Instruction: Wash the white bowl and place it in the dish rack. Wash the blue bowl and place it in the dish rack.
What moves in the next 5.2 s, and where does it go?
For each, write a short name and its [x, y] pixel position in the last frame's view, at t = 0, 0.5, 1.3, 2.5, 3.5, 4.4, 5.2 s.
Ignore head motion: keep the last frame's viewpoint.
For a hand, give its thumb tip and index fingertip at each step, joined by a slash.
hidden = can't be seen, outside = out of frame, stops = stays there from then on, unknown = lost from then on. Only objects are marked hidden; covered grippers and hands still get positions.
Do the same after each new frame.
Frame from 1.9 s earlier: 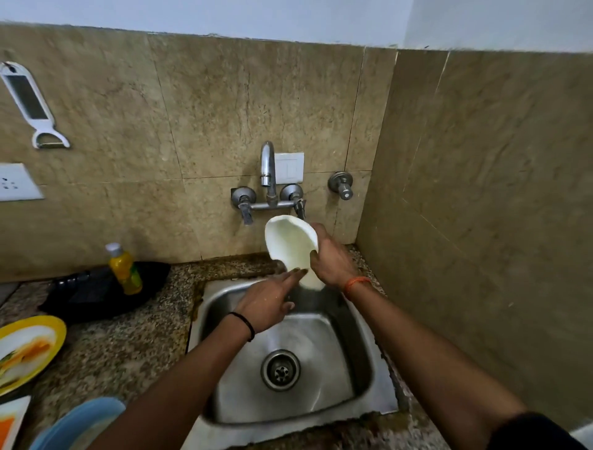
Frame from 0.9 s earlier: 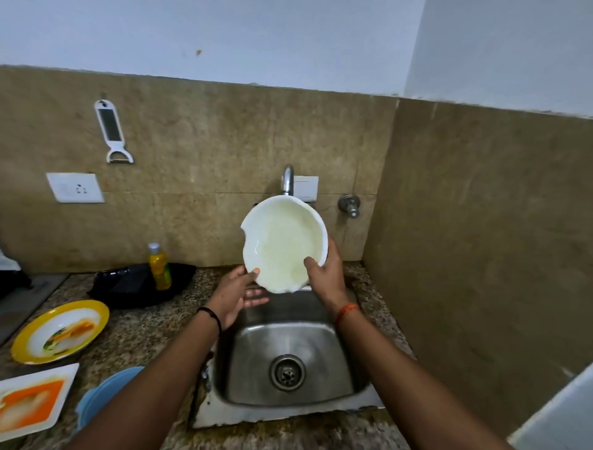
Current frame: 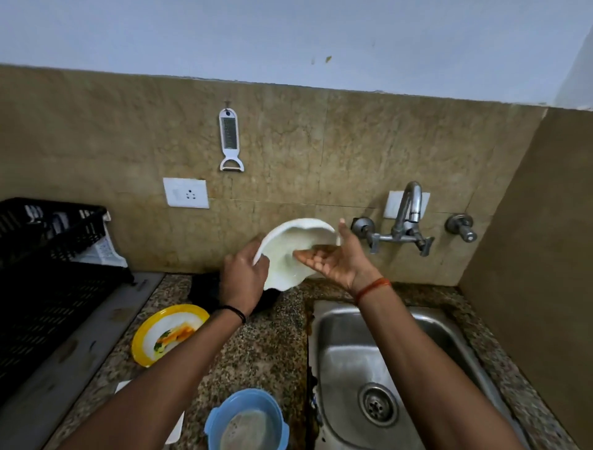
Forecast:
white bowl: [293, 251] [251, 242] [66, 275] [73, 286] [63, 282] hidden hidden
blue bowl with handles: [246, 427] [246, 427] [246, 427] [246, 427] [246, 427] [265, 433] [376, 372]
left hand: [262, 255]/[265, 236] [207, 276]/[214, 252] [46, 252]/[47, 247] [48, 249]/[53, 243] [208, 389]/[210, 391] [242, 422]/[217, 442] [360, 365]/[354, 370]
right hand: [334, 220]/[308, 246] [264, 236]/[262, 232] [80, 270]/[82, 266] [63, 320]/[67, 302] [255, 359]/[258, 344] [298, 432]/[305, 437] [405, 364]/[407, 370]

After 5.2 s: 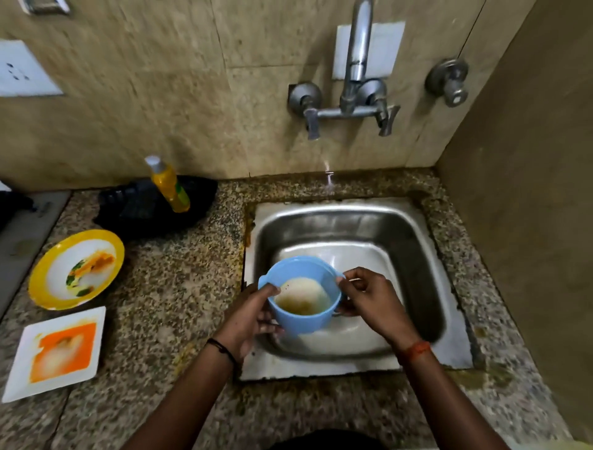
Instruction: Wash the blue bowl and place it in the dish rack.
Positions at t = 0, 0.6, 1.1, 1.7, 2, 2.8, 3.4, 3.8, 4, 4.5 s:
blue bowl with handles: [302, 294] [333, 188] [334, 185] [341, 195] [339, 188] [329, 189] [335, 188] [328, 195] [333, 207] [332, 218]
left hand: [283, 289]/[282, 290] [316, 189]/[313, 190] [318, 192]/[311, 187] [317, 199]/[319, 189] [315, 197]/[317, 192] [305, 193]/[308, 187] [313, 190]/[312, 190] [312, 200]/[313, 201] [316, 206]/[314, 208] [311, 205]/[313, 212]
right hand: [339, 280]/[342, 287] [377, 115]/[386, 124] [380, 119]/[377, 144] [324, 233]/[327, 221] [310, 233]/[305, 199] [318, 246]/[313, 214] [405, 105]/[381, 129] [329, 214]/[328, 199] [345, 237]/[344, 219] [317, 231]/[307, 234]

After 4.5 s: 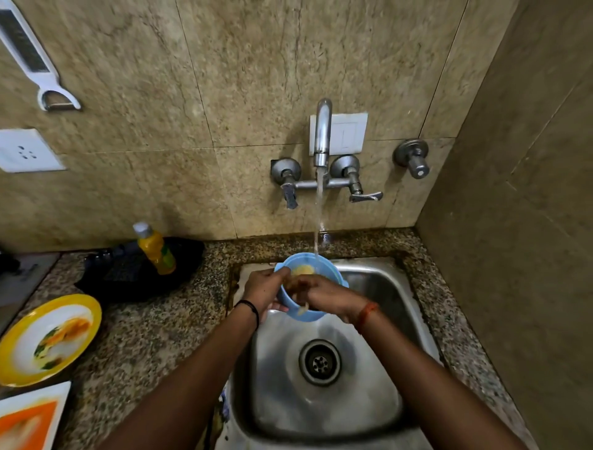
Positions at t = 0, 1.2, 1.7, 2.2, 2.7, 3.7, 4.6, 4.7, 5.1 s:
blue bowl with handles: [310, 283] [313, 280] [310, 285] [313, 288] [308, 290] [300, 270] [322, 265] [315, 269] [305, 280]
left hand: [290, 270]/[293, 276] [292, 270]/[296, 271] [290, 272]/[293, 274] [292, 272]/[296, 276] [289, 275]/[291, 278] [278, 276]/[289, 283] [311, 279]/[316, 243] [291, 269]/[291, 241] [287, 278]/[309, 298]
right hand: [295, 297]/[286, 300] [299, 287]/[294, 288] [306, 298]/[298, 299] [307, 300]/[298, 302] [305, 299]/[291, 301] [333, 252]/[319, 253] [313, 283]/[300, 280] [319, 272]/[306, 269] [334, 261]/[305, 268]

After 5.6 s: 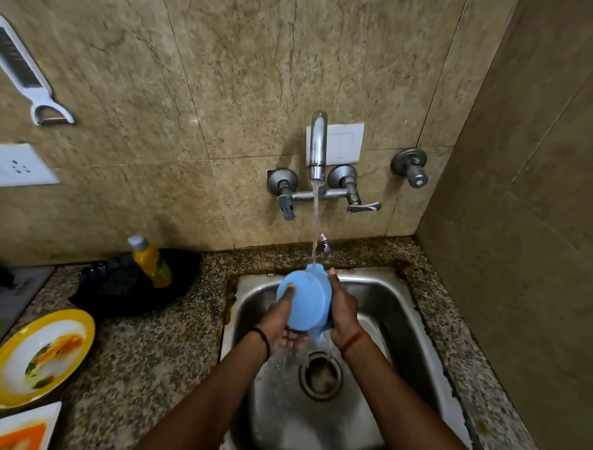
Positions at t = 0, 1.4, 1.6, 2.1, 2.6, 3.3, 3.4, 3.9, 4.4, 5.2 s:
blue bowl with handles: [305, 298] [298, 269] [303, 278] [305, 276] [307, 271] [328, 260] [324, 269] [318, 269] [302, 276] [283, 267]
left hand: [291, 282]/[299, 309] [274, 251]/[309, 260] [285, 266]/[316, 273] [278, 268]/[306, 270] [291, 252]/[305, 258] [339, 287]/[326, 237] [331, 278]/[315, 239] [306, 269]/[303, 278] [285, 279]/[285, 283] [263, 265]/[269, 276]
right hand: [328, 271]/[317, 287] [308, 281]/[308, 289] [299, 274]/[299, 273] [287, 289]/[286, 293] [303, 259]/[299, 264] [341, 258]/[322, 259] [342, 255]/[326, 254] [320, 297]/[307, 291] [336, 262]/[334, 247] [347, 263]/[340, 268]

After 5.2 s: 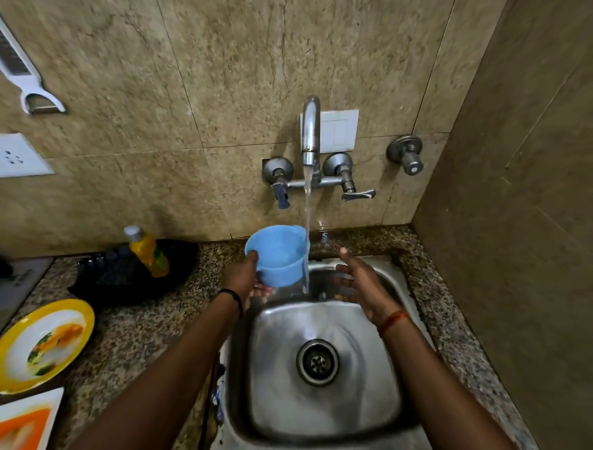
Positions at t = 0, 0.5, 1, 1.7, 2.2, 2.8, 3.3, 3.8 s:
blue bowl with handles: [278, 255] [296, 269] [334, 256] [317, 254] [313, 254] [308, 256] [305, 258] [272, 266]
left hand: [259, 253]/[264, 264] [280, 255]/[282, 265] [352, 279]/[329, 225] [338, 265]/[311, 223] [334, 262]/[306, 222] [329, 263]/[304, 221] [324, 263]/[298, 223] [292, 272]/[267, 229]
right hand: [341, 250]/[335, 255] [297, 282]/[300, 253] [355, 251]/[337, 248] [343, 195]/[335, 199] [346, 197]/[354, 194] [346, 196]/[356, 191] [345, 215]/[359, 189] [277, 301]/[285, 236]

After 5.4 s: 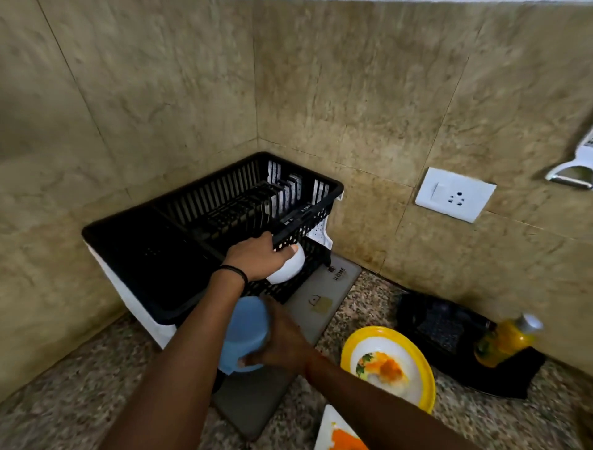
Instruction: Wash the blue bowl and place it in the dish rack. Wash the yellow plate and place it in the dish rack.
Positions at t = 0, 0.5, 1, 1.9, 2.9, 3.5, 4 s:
blue bowl with handles: [243, 335] hidden hidden [231, 311] hidden hidden hidden
yellow-rimmed plate: [388, 369] [388, 369] [388, 369] [390, 375] outside outside outside
left hand: [295, 244]/[270, 242] [296, 246]/[272, 238] [293, 246]/[269, 238] [357, 355]/[354, 357] outside outside outside

